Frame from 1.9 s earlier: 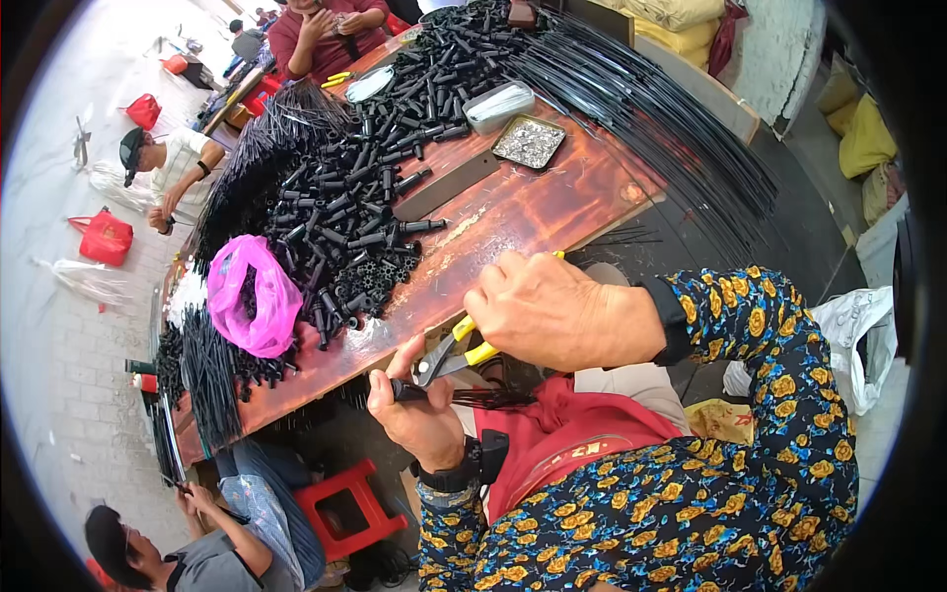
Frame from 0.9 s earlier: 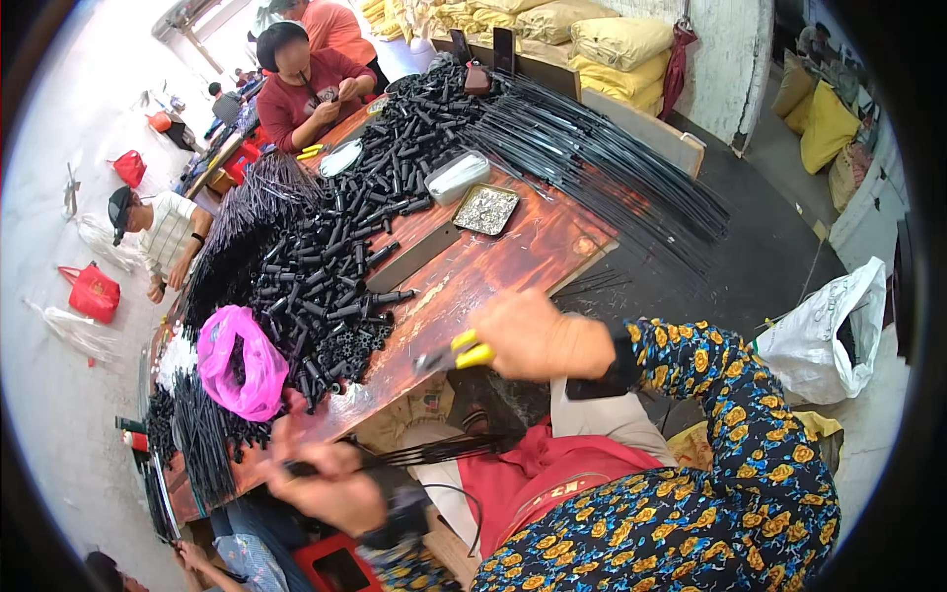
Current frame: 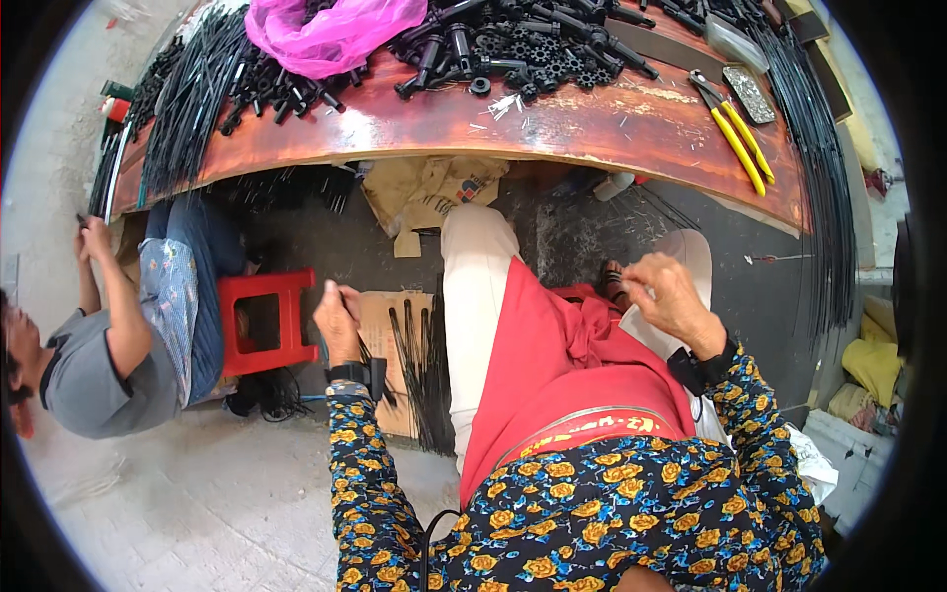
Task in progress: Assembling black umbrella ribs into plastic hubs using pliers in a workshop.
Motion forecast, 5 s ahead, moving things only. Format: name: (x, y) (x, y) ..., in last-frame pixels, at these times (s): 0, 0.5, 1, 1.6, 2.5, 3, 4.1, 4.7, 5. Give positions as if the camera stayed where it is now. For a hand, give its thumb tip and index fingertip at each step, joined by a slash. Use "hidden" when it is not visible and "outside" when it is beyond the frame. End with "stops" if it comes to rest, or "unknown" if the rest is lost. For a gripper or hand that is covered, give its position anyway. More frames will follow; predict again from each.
black umbrella rib assembly with hub: (365, 358) (390, 384) hidden hidden hidden (364, 379) stops
light blue thermos bottle: hidden hidden hidden hidden hidden (576, 285) (564, 377) (545, 365) (532, 365)
light blue thermos cap: hidden hidden hidden hidden hidden (619, 278) (609, 378) (607, 356) (574, 364)
left hand: (327, 281)/(356, 297) (347, 368)/(346, 369) (403, 418)/(404, 413) (371, 394)/(370, 387) (390, 344)/(392, 334) (588, 336)/(557, 236) (621, 390)/(585, 300) (616, 368)/(569, 293) (612, 368)/(562, 292)
right hand: (630, 286)/(631, 282) (638, 295)/(637, 291) (549, 291)/(547, 287) (407, 271)/(405, 262) (499, 286)/(503, 273) (623, 307)/(614, 252) (599, 409)/(597, 315) (604, 412)/(599, 291) (557, 424)/(574, 281)

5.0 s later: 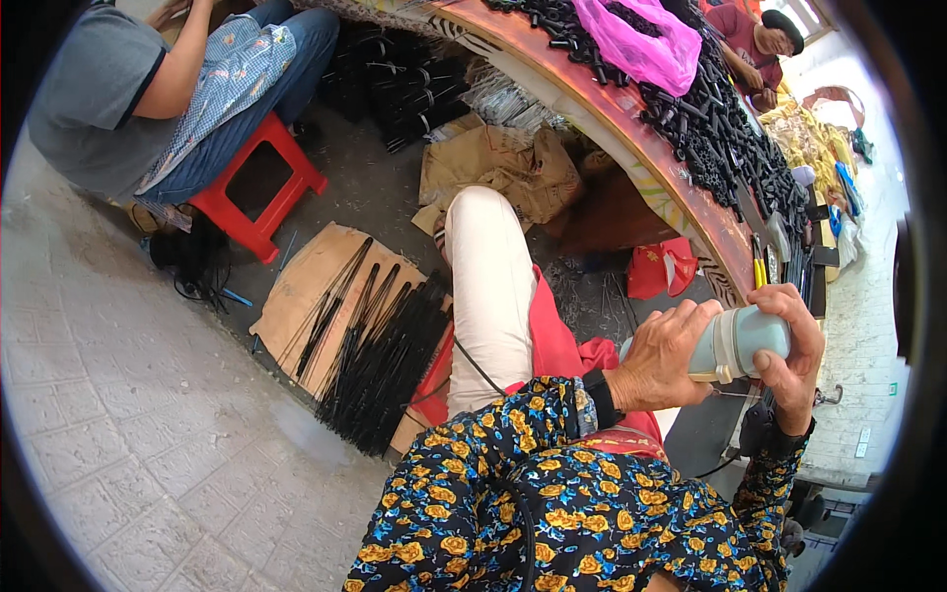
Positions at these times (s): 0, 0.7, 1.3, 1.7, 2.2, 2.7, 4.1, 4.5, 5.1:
light blue thermos bottle: (684, 349) (683, 339) (706, 364) (718, 339) (665, 343) (687, 326) (660, 325) (663, 359) (674, 335)
light blue thermos cap: (761, 339) (761, 328) (756, 367) (762, 335) (812, 340) (769, 376) (711, 394) (721, 394) (737, 395)
white and blue thermos stopper: hidden hidden hidden hidden (676, 308) (697, 309) (720, 335) (728, 361) (730, 344)
left hand: (706, 377)/(718, 312) (706, 358)/(715, 297) (670, 402)/(700, 334) (688, 365)/(707, 299) (658, 380)/(676, 323) (685, 365)/(700, 296) (653, 350)/(682, 297) (656, 394)/(680, 341) (672, 357)/(702, 312)
right hand: (757, 364)/(761, 303) (757, 339)/(772, 284) (740, 394)/(758, 355) (746, 374)/(764, 299) (808, 361)/(817, 312) (768, 376)/(774, 336) (716, 352)/(718, 340) (723, 384)/(732, 360) (731, 356)/(728, 343)

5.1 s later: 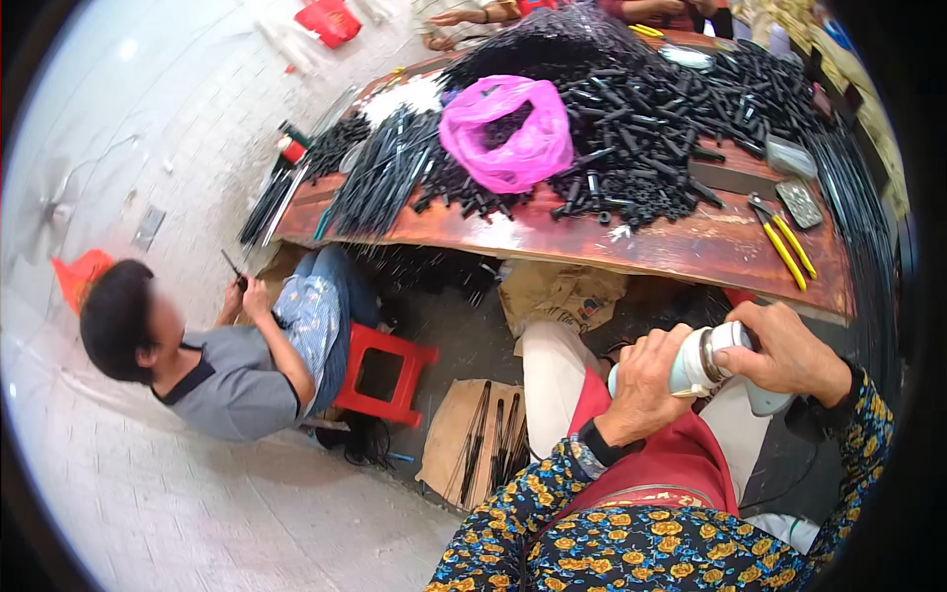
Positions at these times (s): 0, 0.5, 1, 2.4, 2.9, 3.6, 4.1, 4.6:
light blue thermos bottle: (678, 367) (682, 397) (688, 367) (661, 383) (657, 391) (768, 426) (801, 402) (812, 407)
light blue thermos cap: (769, 395) (777, 396) (785, 398) hidden (811, 360) (810, 374) (803, 376) (797, 380)
white and blue thermos stopper: (731, 345) (731, 385) (741, 346) (715, 357) (801, 266) (815, 307) (803, 313) (799, 316)
left hand: (694, 386)/(694, 328) (683, 442)/(718, 360) (704, 399)/(704, 331) (681, 417)/(682, 349) (681, 442)/(683, 335) (766, 462)/(806, 380) (787, 491)/(831, 416) (787, 504)/(852, 435)
right hand: (726, 360)/(740, 340) (752, 416)/(723, 390) (729, 375)/(742, 329) (737, 375)/(719, 335) (834, 281)/(786, 263) (838, 314)/(804, 303) (828, 324)/(791, 309) (820, 327)/(785, 310)

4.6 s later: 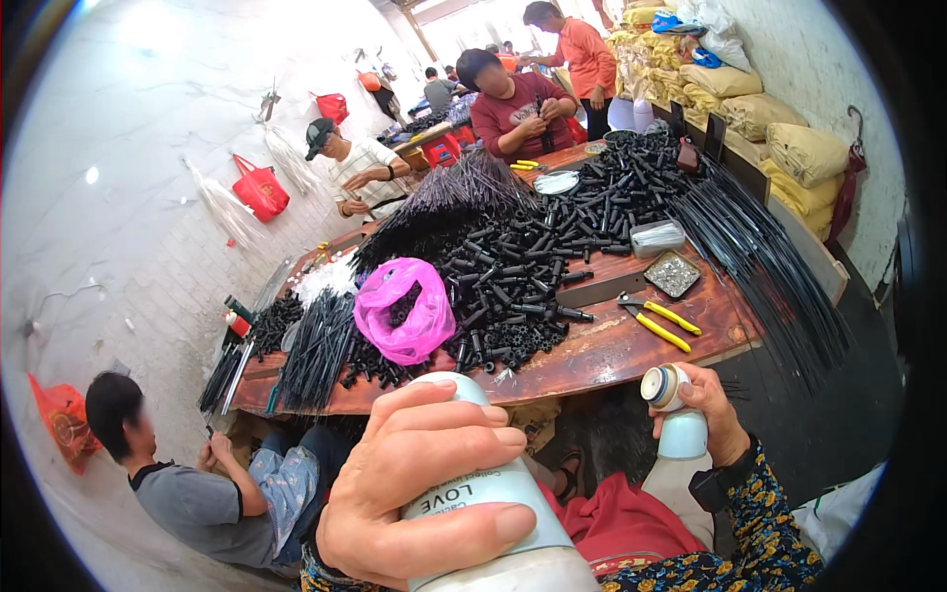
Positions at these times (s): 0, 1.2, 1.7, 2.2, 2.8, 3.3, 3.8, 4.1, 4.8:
light blue thermos bottle: (481, 500) (403, 524) (407, 524) (394, 545) (521, 496) (564, 485) (569, 479) (569, 481) (580, 479)
light blue thermos cap: (682, 435) (668, 445) (670, 446) (669, 448) (662, 458) (659, 468) (657, 475) (652, 475) (644, 476)
white and blue thermos stopper: (664, 386) (646, 397) (650, 400) (646, 399) (625, 410) (608, 458) (592, 452) (594, 457) (601, 452)
left hand: (517, 554)/(531, 513) (458, 582)/(433, 566) (460, 577)/(446, 571) (455, 589)/outside (551, 537)/(536, 458) (583, 516)/(568, 452) (594, 499)/(570, 452) (592, 504)/(570, 456) (601, 497)/(580, 455)
right hand: (685, 387)/(655, 385) (669, 400)/(639, 389) (671, 404)/(641, 389) (668, 406)/(637, 388) (644, 439)/(610, 379) (620, 481)/(588, 447) (593, 477)/(606, 442) (607, 479)/(581, 448) (595, 475)/(592, 427)

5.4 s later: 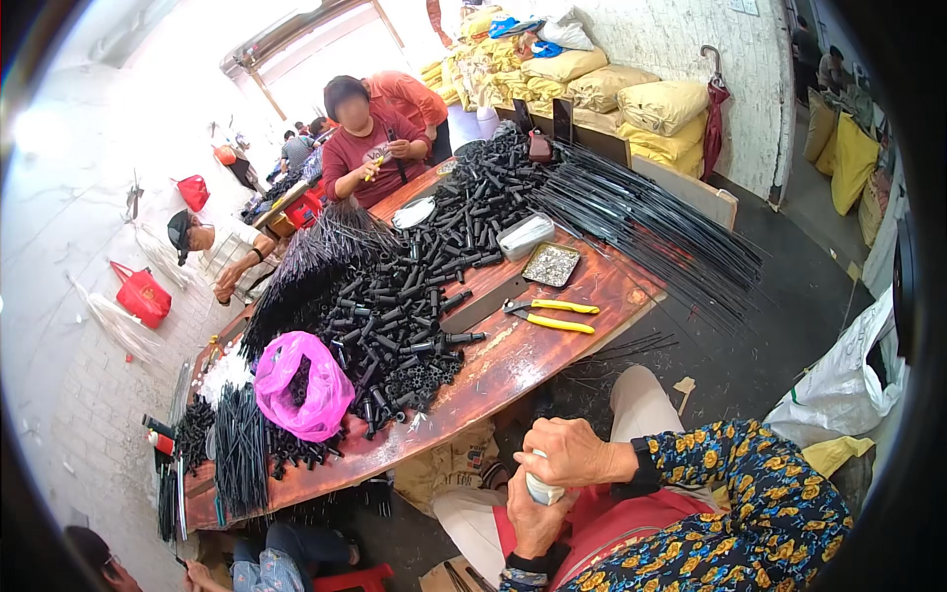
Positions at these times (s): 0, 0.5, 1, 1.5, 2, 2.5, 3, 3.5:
light blue thermos bottle: (543, 493) (545, 487) (545, 481) (562, 478) (557, 474) hidden hidden hidden
light blue thermos cap: (547, 466) (552, 456) (557, 453) (574, 454) (564, 452) hidden hidden hidden
left hand: (572, 488)/(534, 467) (573, 490)/(536, 464) (573, 491)/(541, 457) (586, 488)/(571, 451) (574, 473)/(565, 452) (478, 502)/(455, 492) (450, 509)/(429, 506) (435, 477)/(418, 474)
right hand: (523, 469)/(530, 455) (545, 468)/(551, 436) (555, 460)/(548, 433) (563, 462)/(559, 432) (554, 460)/(557, 437) (561, 442)/(549, 427) (548, 477)/(539, 464) (512, 463)/(506, 452)

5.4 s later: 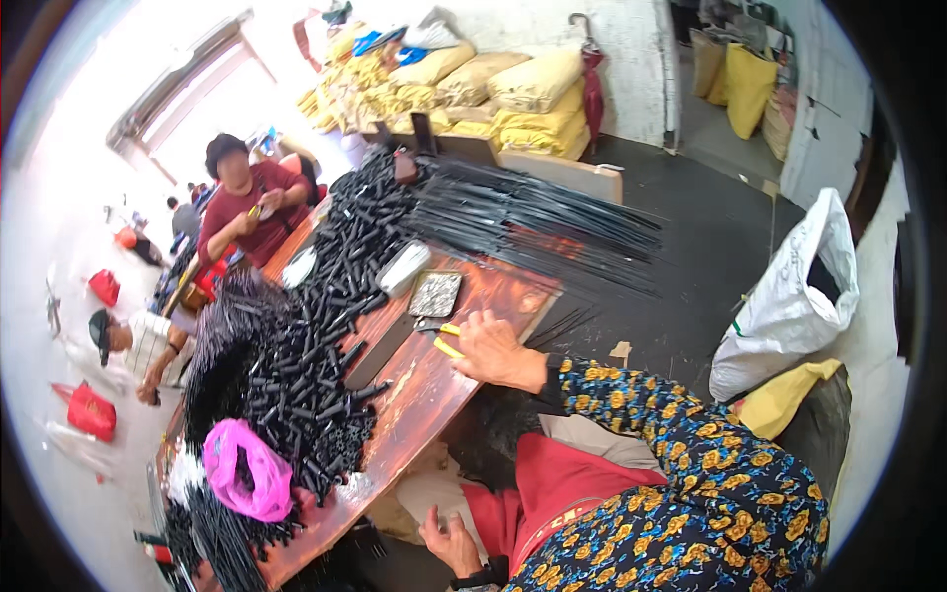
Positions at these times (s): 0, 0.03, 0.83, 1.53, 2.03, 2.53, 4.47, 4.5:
bunch of loose black umbrella ribs: hidden hidden hidden (506, 202) (446, 122) (419, 233) (339, 359) (340, 359)
left hand: (455, 518)/(434, 508) (458, 516)/(435, 506) (470, 473)/(460, 461) (460, 481)/(452, 472) (454, 466)/(449, 458) (440, 429)/(437, 419) (289, 353)/(318, 308) (290, 352)/(317, 309)
right hand: (452, 366)/(466, 335) (450, 365)/(464, 333) (520, 255)/(525, 253) (503, 208)/(510, 206) (439, 129)/(454, 140) (430, 242)/(437, 232) (397, 407)/(397, 374) (398, 408)/(396, 370)

